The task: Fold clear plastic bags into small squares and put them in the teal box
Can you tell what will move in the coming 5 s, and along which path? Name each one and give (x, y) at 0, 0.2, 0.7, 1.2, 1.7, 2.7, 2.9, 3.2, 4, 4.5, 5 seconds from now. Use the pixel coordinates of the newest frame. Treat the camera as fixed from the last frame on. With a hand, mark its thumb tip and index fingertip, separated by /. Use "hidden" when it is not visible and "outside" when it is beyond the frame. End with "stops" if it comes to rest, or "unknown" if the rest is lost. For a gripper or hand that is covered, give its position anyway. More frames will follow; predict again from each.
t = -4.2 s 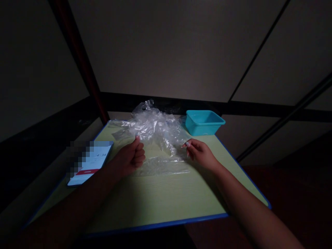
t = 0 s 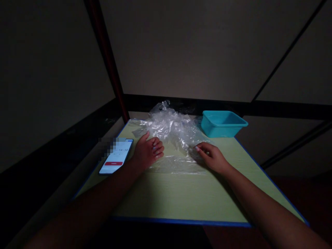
left hand: (151, 132)/(153, 144) (152, 133)/(158, 141) (154, 134)/(176, 137) (154, 134)/(177, 139) (155, 135)/(179, 142) (164, 142)/(187, 154) (164, 142)/(188, 155) (169, 149)/(190, 160) (160, 139)/(188, 155) stops
right hand: (196, 148)/(196, 152) (195, 149)/(195, 153) (195, 150)/(194, 154) (195, 151)/(194, 154) (195, 152)/(193, 153) (193, 158)/(190, 161) stops

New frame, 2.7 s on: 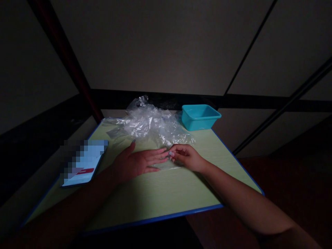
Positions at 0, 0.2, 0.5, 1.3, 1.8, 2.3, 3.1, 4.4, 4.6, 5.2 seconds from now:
left hand: (139, 141)/(165, 151) (139, 141)/(165, 151) (146, 147)/(168, 157) (135, 139)/(166, 152) (134, 139)/(166, 153) (135, 139)/(167, 154) (138, 145)/(169, 156) (135, 140)/(168, 154) stops

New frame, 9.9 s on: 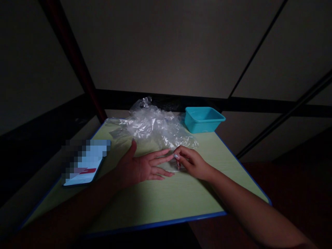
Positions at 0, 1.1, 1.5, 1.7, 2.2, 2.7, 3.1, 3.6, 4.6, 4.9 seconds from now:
flat folded clear plastic bag: (159, 165) (150, 165) (149, 164) (151, 165) (149, 165) (149, 164) (150, 164) (152, 165) (157, 165) (157, 165)
left hand: (136, 139)/(169, 152) (163, 181)/(156, 183) (161, 176)/(157, 180) (161, 176)/(157, 180) (171, 214)/(159, 192) (169, 188)/(163, 186) (168, 188)/(168, 160) (168, 175)/(161, 155) (151, 153)/(151, 156) (149, 160)/(155, 162)
right hand: (175, 156)/(175, 161) (167, 172)/(173, 177) (166, 185)/(163, 184) (167, 187)/(163, 186) (162, 200)/(172, 196) (165, 181)/(167, 180) (166, 174)/(161, 156) (165, 175)/(162, 155) (178, 150)/(176, 149) (181, 148)/(181, 149)

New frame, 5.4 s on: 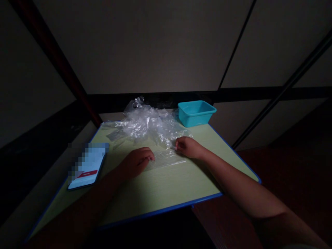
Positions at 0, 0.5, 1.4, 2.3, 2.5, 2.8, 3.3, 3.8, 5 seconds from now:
left hand: (149, 158)/(153, 163) (150, 152)/(148, 159) (150, 155)/(146, 154) (148, 148)/(150, 153) (149, 146)/(150, 149) (160, 168)/(164, 154) (156, 161)/(157, 147) (157, 164)/(161, 150) (157, 165)/(161, 152)

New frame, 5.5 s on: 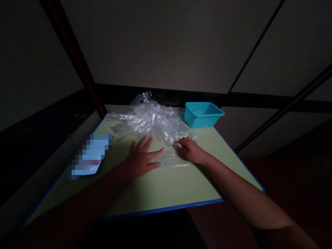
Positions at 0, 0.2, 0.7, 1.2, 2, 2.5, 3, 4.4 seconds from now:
left hand: (159, 164)/(163, 150) (159, 164)/(163, 150) (159, 165)/(162, 150) (159, 165)/(162, 150) (159, 165)/(161, 148) (161, 164)/(163, 147) (166, 173)/(167, 153) (123, 126)/(124, 141)

